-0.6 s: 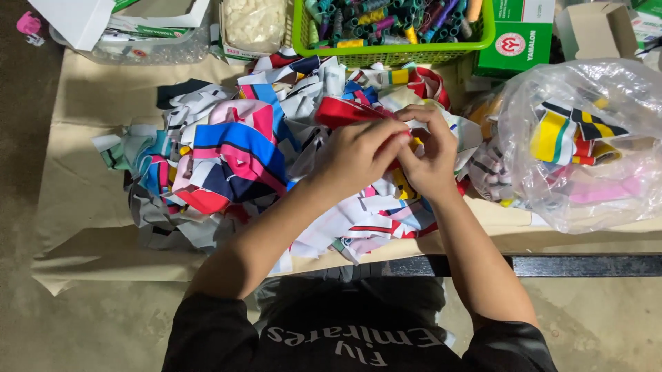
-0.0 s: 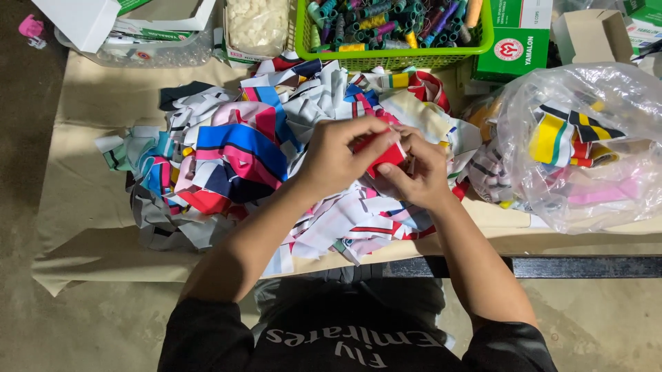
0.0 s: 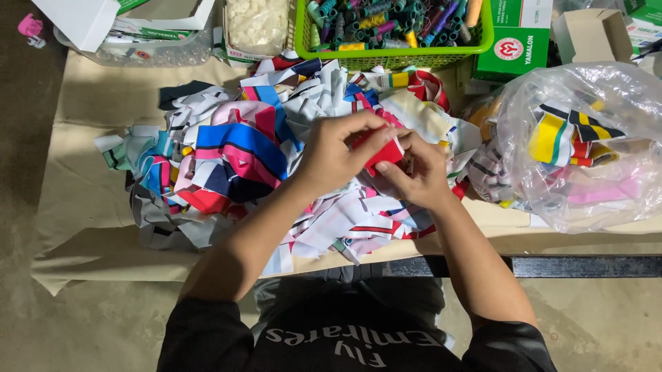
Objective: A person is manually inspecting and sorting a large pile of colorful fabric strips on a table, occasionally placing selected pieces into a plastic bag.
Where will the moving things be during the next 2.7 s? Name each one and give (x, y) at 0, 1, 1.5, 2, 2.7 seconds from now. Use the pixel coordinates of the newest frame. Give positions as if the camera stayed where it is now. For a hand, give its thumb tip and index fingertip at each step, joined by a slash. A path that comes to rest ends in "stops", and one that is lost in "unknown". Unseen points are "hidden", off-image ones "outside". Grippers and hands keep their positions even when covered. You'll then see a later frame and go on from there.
red fabric strip: (385, 152) (364, 150) (365, 146) (387, 145) (362, 169)
left hand: (393, 136)/(393, 139) (318, 140)/(323, 137) (321, 149)/(324, 140) (336, 164)/(346, 167) (343, 165)/(352, 173)
right hand: (378, 164)/(393, 159) (404, 148)/(402, 132) (415, 136)/(409, 125) (425, 120)/(422, 117) (367, 169)/(355, 155)

